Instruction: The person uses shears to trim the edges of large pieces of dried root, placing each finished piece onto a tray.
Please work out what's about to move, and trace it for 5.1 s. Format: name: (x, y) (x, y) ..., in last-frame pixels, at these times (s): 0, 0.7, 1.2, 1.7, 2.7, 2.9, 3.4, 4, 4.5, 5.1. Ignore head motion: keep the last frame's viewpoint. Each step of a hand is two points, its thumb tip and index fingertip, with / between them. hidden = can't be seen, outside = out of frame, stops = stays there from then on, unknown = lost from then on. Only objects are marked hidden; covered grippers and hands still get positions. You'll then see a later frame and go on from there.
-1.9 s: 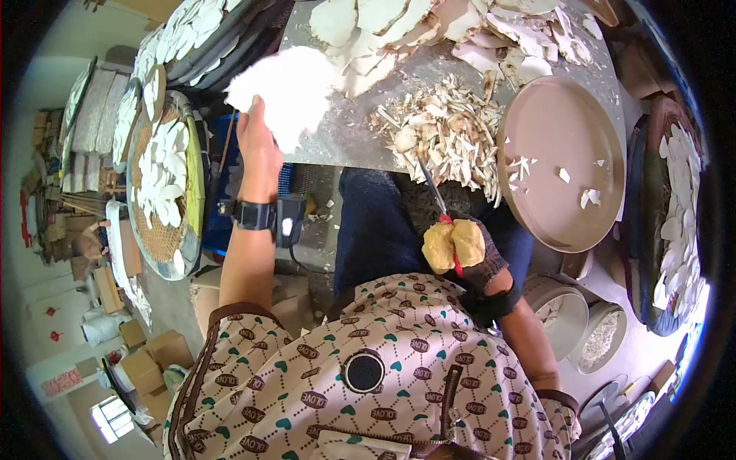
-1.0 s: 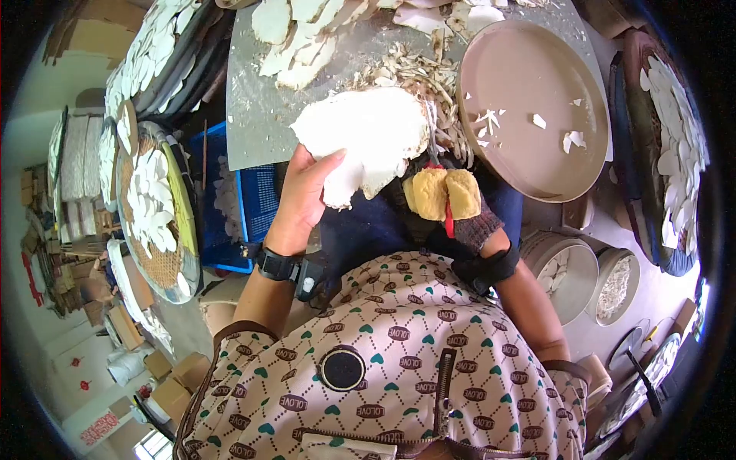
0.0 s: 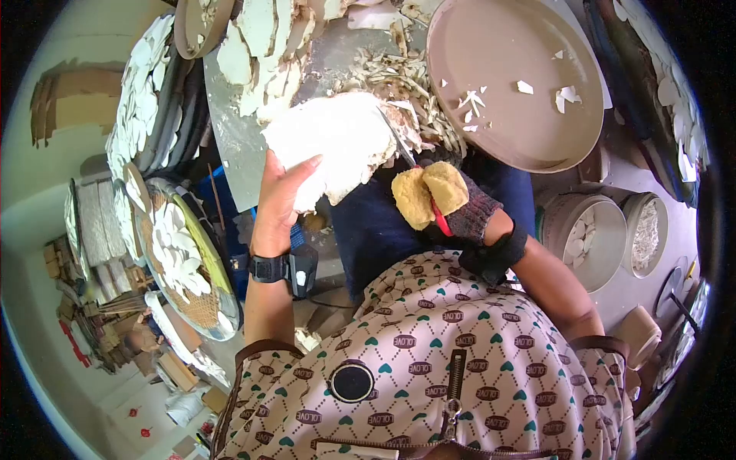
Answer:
red shears with yellow padded handles: (416, 169) (419, 168) (428, 158) (421, 156) (437, 163) (441, 163) (447, 161) (475, 179) (487, 183) (485, 168)
large white dried root slice: (333, 144) (336, 150) (352, 150) (337, 116) (363, 109) (365, 108) (377, 114) (395, 94) (418, 96) (390, 98)
left hand: (319, 161)/(302, 130) (324, 161)/(308, 132) (324, 172)/(307, 129) (337, 154)/(309, 138) (359, 138)/(321, 110) (360, 137)/(319, 110) (376, 144)/(329, 110) (368, 96)/(373, 83) (395, 96)/(405, 81) (367, 135)/(361, 105)
right hand: (411, 198)/(405, 187) (414, 191)/(404, 187) (421, 182)/(412, 174) (417, 181)/(404, 170) (432, 190)/(423, 188) (434, 189)/(424, 186) (446, 182)/(432, 178) (492, 198)/(469, 186) (509, 212)/(486, 190) (492, 191)/(474, 182)

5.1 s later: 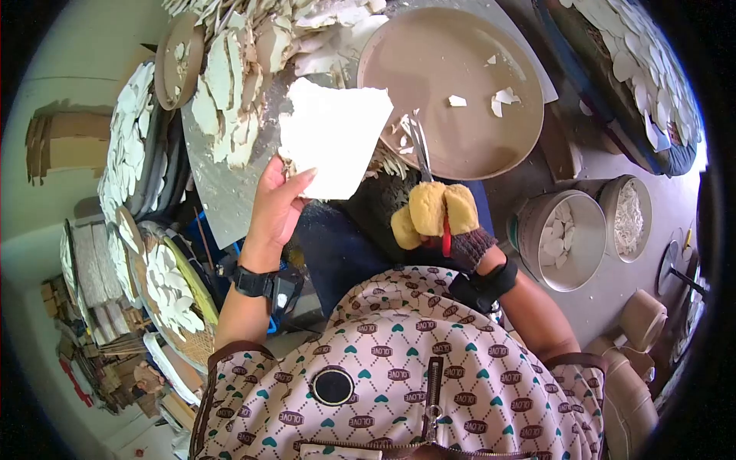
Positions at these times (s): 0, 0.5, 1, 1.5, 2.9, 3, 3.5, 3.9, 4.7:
red shears with yellow padded handles: (428, 184) (422, 185) (421, 192) (413, 191) (425, 191) (420, 193) (416, 199) (411, 197) (402, 186)
large white dried root slice: (330, 136) (354, 167) (340, 144) (335, 144) (345, 133) (340, 133) (340, 124) (317, 138) (306, 126)
left hand: (312, 170)/(307, 145) (326, 200)/(326, 172) (320, 163)/(295, 141) (312, 160)/(291, 134) (342, 141)/(297, 104) (336, 142)/(296, 101) (326, 140)/(321, 113) (312, 146)/(311, 147) (296, 141)/(286, 122)
right hand: (438, 204)/(419, 199) (436, 201)/(417, 196) (414, 226)/(410, 211) (407, 221)/(400, 209) (430, 219)/(418, 207) (430, 218)/(416, 208) (428, 221)/(416, 213) (427, 216)/(410, 208) (416, 207)/(397, 201)

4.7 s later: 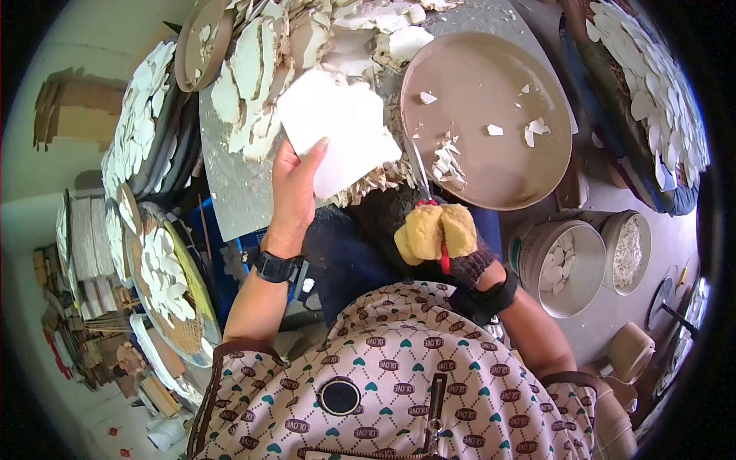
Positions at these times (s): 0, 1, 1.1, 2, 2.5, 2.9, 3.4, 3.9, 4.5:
red shears with yellow padded handles: (427, 202) (416, 208) (415, 206) (400, 220) (376, 211) (379, 218) (371, 232) (387, 199) (393, 195)
large white dried root slice: (337, 130) (352, 172) (354, 168) (295, 150) (296, 156) (302, 156) (292, 151) (317, 189) (320, 196)
left hand: (326, 143)/(316, 122) (338, 171)/(331, 125) (339, 170)/(333, 124) (262, 162)/(277, 150) (264, 176)/(289, 165) (269, 173)/(294, 164) (251, 168)/(262, 151) (293, 204)/(289, 173) (288, 200)/(295, 180)
right hand: (438, 225)/(420, 217) (427, 229)/(412, 221) (428, 226)/(412, 218) (418, 227)/(397, 225) (398, 210)/(374, 212) (399, 230)/(376, 225) (385, 257)/(372, 236) (407, 203)/(387, 203) (399, 192)/(384, 194)

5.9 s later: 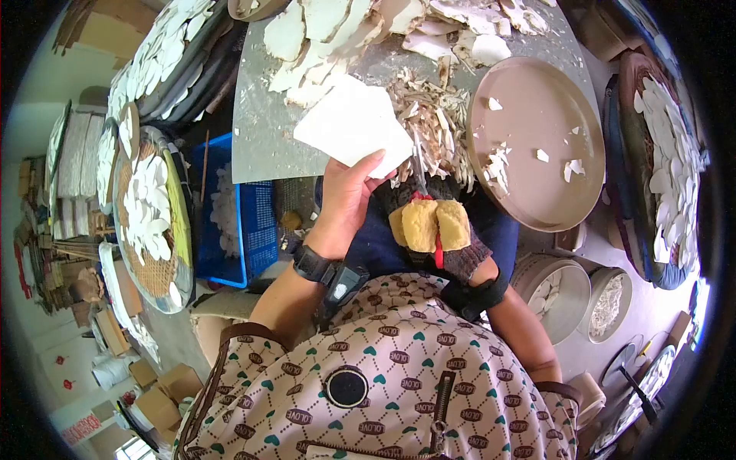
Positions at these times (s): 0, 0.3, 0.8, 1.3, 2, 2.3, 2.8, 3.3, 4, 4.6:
red shears with yellow padded handles: (422, 197) (426, 199) (430, 206) (437, 208) (459, 174) (446, 216) (393, 224) (385, 211) (391, 196) (409, 211)
large white dried root slice: (354, 124) (366, 129) (369, 131) (349, 115) (246, 168) (244, 208) (289, 220) (313, 213) hidden hidden
left hand: (381, 153)/(377, 136) (389, 161)/(388, 142) (388, 158)/(388, 145) (352, 153)/(351, 130) (221, 201)/(218, 181) (216, 229)/(222, 203) (271, 204)/(271, 173) (313, 183)/(326, 168) (101, 54)/(119, 33) unknown
right hand: (422, 227)/(410, 214) (427, 228)/(416, 216) (441, 227)/(424, 220) (455, 225)/(440, 212) (446, 170)/(447, 160) (439, 196)/(443, 211) (402, 241)/(392, 246) (398, 236)/(384, 224) (388, 226)/(386, 215) (409, 239)/(407, 226)

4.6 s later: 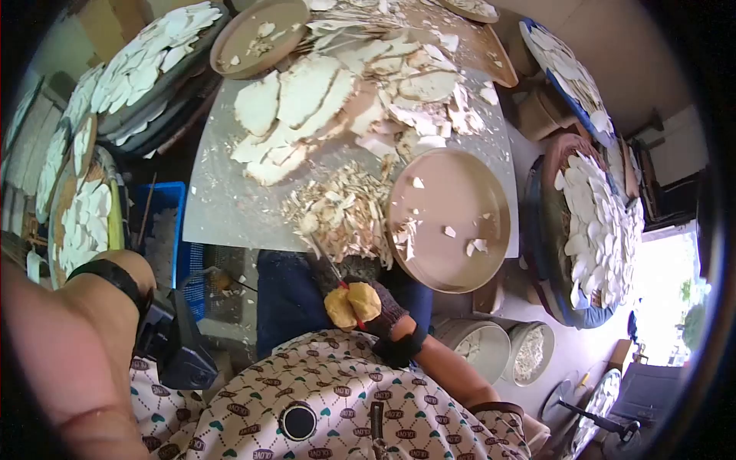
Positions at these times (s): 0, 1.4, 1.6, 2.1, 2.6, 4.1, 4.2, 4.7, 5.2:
red shears with yellow padded handles: (343, 286) (350, 291) (351, 293) (355, 291) (351, 286) (335, 266) stops
small white dried root piece: hidden hidden hidden (394, 142) (308, 178) (307, 226) (308, 226) (305, 221) (312, 223)
left hand: outside (415, 148)/(401, 144) (419, 146)/(403, 141) (396, 150)/(383, 144) (292, 193)/(292, 171) (305, 227)/(303, 211) (305, 226)/(303, 210) (301, 219)/(289, 199) (311, 225)/(304, 204)
right hand: (342, 310)/(340, 299) (351, 313)/(350, 302) (352, 314)/(348, 300) (355, 311)/(348, 300) (351, 309)/(346, 298) (331, 284)/(320, 280) (338, 280)/(325, 277) (339, 273)/(322, 272) (335, 284)/(323, 276)

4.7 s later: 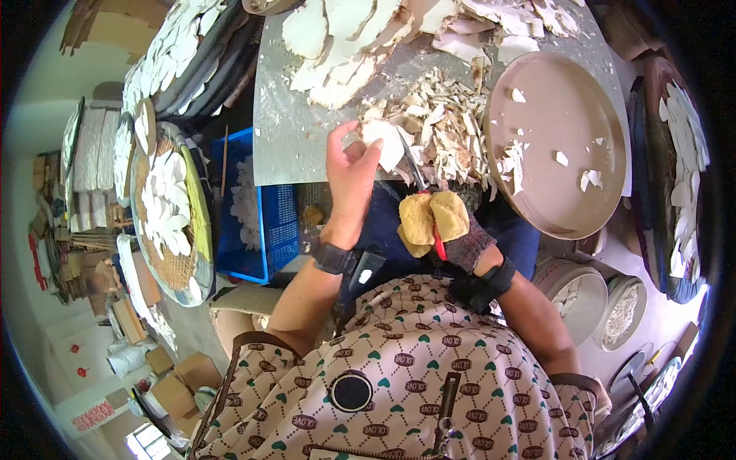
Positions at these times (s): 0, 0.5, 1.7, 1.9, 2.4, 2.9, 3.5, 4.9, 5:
red shears with yellow padded handles: (423, 192) (428, 196) (445, 186) (445, 185) (419, 206) (416, 221) (462, 227) (479, 220) (466, 225)
small white dried root piece: (384, 144) (394, 146) (406, 137) (406, 136) (337, 159) hidden hidden hidden hidden
left hand: (378, 143)/(361, 121) (391, 148)/(381, 123) (404, 133)/(406, 122) (404, 130)/(402, 120) (330, 158)/(333, 145) (366, 115)/(370, 109) (458, 55)/(462, 46) outside outside
right hand: (431, 206)/(411, 205) (427, 219)/(412, 209) (456, 196)/(438, 190) (448, 201)/(434, 197) (422, 228)/(413, 221) (420, 245)/(410, 227) (465, 247)/(454, 231) (481, 245)/(473, 231) (469, 249)/(461, 233)

